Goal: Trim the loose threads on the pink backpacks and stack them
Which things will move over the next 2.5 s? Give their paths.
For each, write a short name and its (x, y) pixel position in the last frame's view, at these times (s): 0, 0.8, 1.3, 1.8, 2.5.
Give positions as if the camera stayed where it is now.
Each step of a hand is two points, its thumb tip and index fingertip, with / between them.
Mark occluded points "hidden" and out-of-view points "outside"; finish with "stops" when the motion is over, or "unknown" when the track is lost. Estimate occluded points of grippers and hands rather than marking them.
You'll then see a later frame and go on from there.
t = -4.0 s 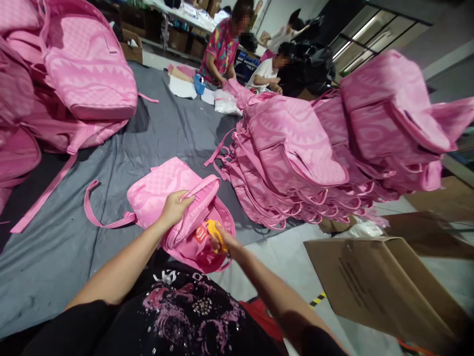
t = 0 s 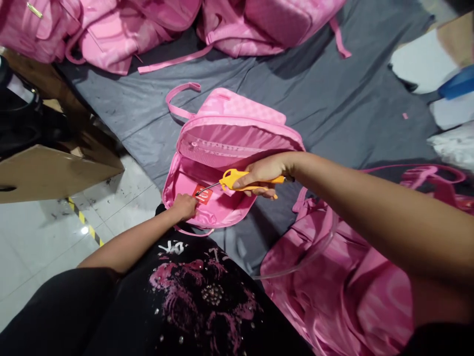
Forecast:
pink patterned backpack: hidden (221, 158) (222, 157) (218, 141) (221, 130)
yellow air blow gun: (241, 181) (223, 178) (204, 178) (225, 195) (235, 236)
right hand: (231, 190)/(249, 198) (217, 183)/(225, 190) (209, 185)/(212, 182) (220, 201)/(226, 205) (222, 227)/(220, 233)

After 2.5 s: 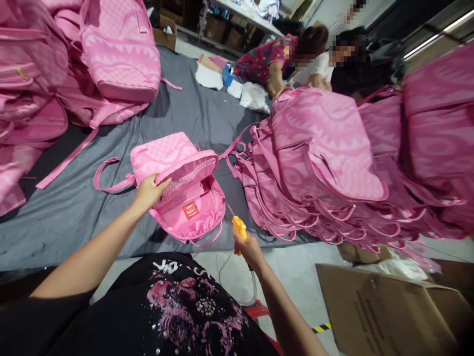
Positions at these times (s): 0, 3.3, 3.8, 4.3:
pink patterned backpack: (178, 186) hidden (465, 88) (465, 88)
pink patterned backpack: (120, 51) hidden (220, 161) (208, 195)
yellow air blow gun: (238, 229) hidden hidden (235, 217)

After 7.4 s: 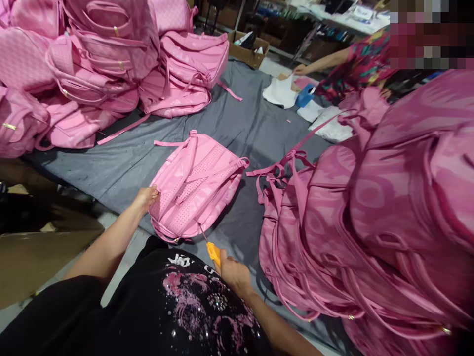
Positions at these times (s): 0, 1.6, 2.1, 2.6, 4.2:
pink patterned backpack: (196, 188) (199, 180) (200, 178) (199, 179) (193, 181)
yellow air blow gun: (214, 255) (215, 253) (191, 257) (184, 262) hidden
left hand: (158, 186)/(158, 189) (166, 182)/(171, 188) (171, 182)/(174, 191) (183, 224)/(203, 216) (168, 211)/(186, 194)
right hand: (215, 260)/(221, 258) (212, 256)/(215, 256) (188, 275)/(191, 272) (180, 262)/(181, 263) unknown

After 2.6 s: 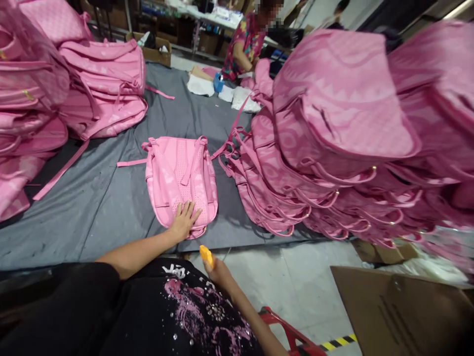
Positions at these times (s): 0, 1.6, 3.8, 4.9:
yellow air blow gun: (207, 257) hidden (214, 192) (194, 215)
left hand: (189, 228)/(201, 211) (167, 225)/(175, 202) (179, 167)/(171, 174) (186, 167)/(175, 172)

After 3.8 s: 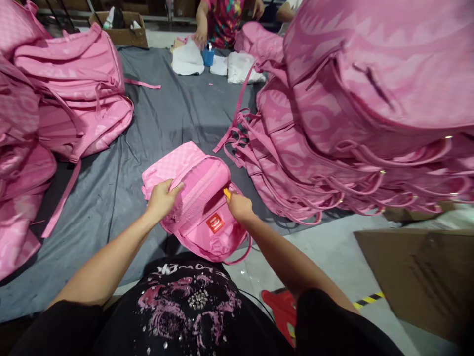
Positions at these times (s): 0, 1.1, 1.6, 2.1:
yellow air blow gun: (227, 196) (211, 229) (229, 218) (239, 244)
left hand: (184, 186)/(177, 196) (193, 187)/(182, 195) (198, 191)/(185, 199) (192, 191)/(181, 200)
right hand: (224, 198)/(229, 199) (213, 220)/(208, 232) (223, 224)/(227, 228) (237, 245)/(254, 259)

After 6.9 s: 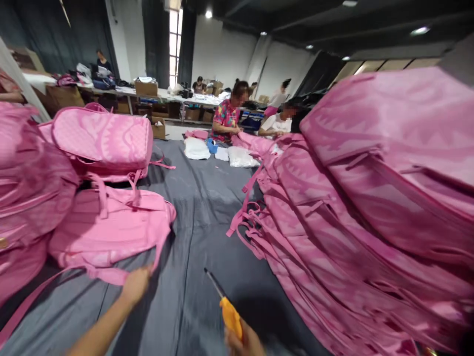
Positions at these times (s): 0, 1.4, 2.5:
pink patterned backpack: (113, 227) outside outside
yellow air blow gun: (231, 316) outside outside
left hand: (152, 264)/(150, 256) outside outside
right hand: (222, 323)/(219, 317) outside outside/(186, 335)

